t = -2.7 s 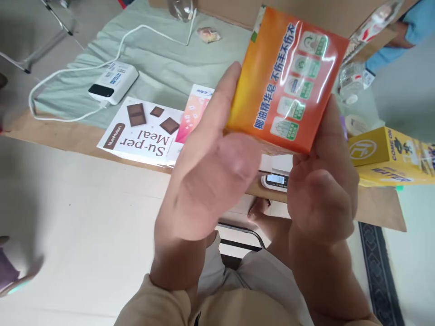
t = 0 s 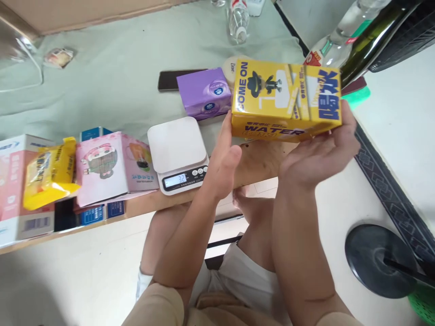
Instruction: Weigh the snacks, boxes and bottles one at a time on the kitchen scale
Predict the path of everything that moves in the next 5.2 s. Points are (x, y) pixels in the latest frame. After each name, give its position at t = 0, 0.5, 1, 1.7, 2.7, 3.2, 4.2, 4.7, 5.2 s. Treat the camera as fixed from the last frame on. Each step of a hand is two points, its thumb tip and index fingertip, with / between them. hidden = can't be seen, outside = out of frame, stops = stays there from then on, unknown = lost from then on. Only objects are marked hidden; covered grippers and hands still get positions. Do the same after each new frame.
yellow COME ON WATER box: (285, 101) (160, 128) (80, 155) outside outside outside (121, 124) outside hidden
right hand: (355, 135)/(348, 102) (238, 167)/(239, 123) (217, 159)/(210, 125) (226, 163)/(217, 135) (220, 156)/(218, 131) (223, 155)/(220, 131) (190, 147)/(205, 121) unknown

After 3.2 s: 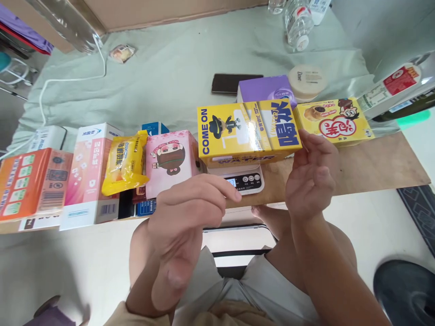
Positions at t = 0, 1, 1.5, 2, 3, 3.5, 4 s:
yellow COME ON WATER box: (248, 133) (242, 126) (131, 119) outside (152, 103) stops
right hand: (321, 166)/(311, 140) (278, 152)/(291, 127) unknown

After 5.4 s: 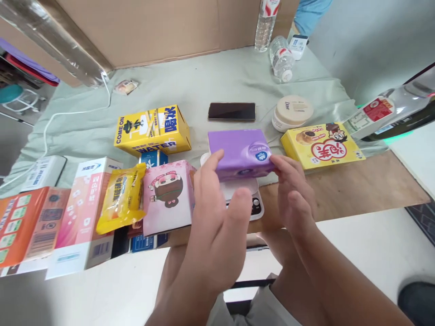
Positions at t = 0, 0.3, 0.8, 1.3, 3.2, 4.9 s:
purple tissue pack: (240, 153) (231, 168) (231, 168) (231, 168) (127, 114) (130, 114)
yellow cream puff snack box: (322, 147) (322, 147) (322, 147) (322, 147) hidden (362, 147)
right hand: (288, 191)/(272, 157) (289, 181)/(276, 164) (283, 165)/(269, 153) (285, 165)/(272, 150) (139, 135)/(141, 95) unknown

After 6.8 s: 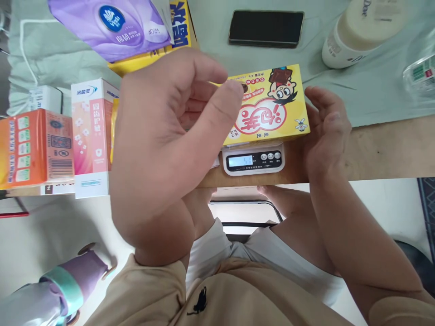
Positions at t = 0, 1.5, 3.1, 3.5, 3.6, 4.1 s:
yellow cream puff snack box: (262, 107) (260, 111) hidden (50, 121) stops
cream Dove jar: (364, 32) (364, 32) (364, 32) (364, 32) (364, 32) (376, 19)
left hand: (234, 86)/(240, 93) (241, 117)/(236, 103) unknown
right hand: (327, 117)/(310, 94) (297, 114)/(302, 91) (219, 109)/(217, 83) (396, 87)/(373, 86) (408, 90)/(371, 97) outside/(387, 88)

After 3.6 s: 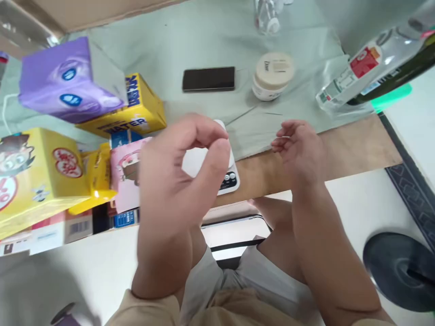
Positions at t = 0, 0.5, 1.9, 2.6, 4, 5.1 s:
cream Dove jar: (273, 76) (276, 72) (215, 135) (187, 158) (200, 156) (169, 106)
left hand: (219, 139)/(233, 151) (276, 85)/(270, 72) (229, 153)/(202, 117) (147, 155)/(171, 134) (168, 144)/(205, 131) (119, 161)/(131, 133)
right hand: (299, 122)/(284, 126) (319, 107)/(296, 117) (239, 130)/(240, 146) (257, 132)/(246, 147) (206, 177)/(214, 133) (170, 127)/(165, 90)

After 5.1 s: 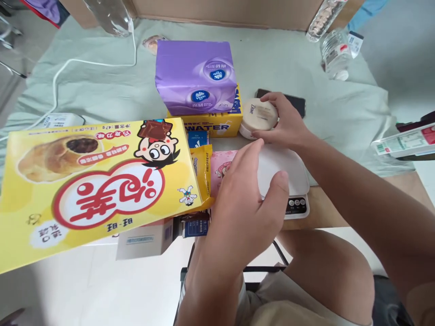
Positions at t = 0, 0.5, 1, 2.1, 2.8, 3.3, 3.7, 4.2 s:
clear bottle with red and green label: (406, 142) (406, 142) (406, 142) outside (376, 119) (350, 125) (341, 141) (341, 141)
left hand: (282, 170)/(266, 141) (279, 171)/(270, 143) (377, 201)/(385, 195) (428, 149)/(414, 140) (376, 183)/(333, 152) (354, 176)/(333, 148) unknown
right hand: (250, 136)/(258, 102) (292, 181)/(296, 146) outside/(425, 164) outside/(426, 169) (399, 164)/(361, 156) (366, 186)/(333, 164) (379, 189)/(357, 165) (360, 196)/(350, 172)

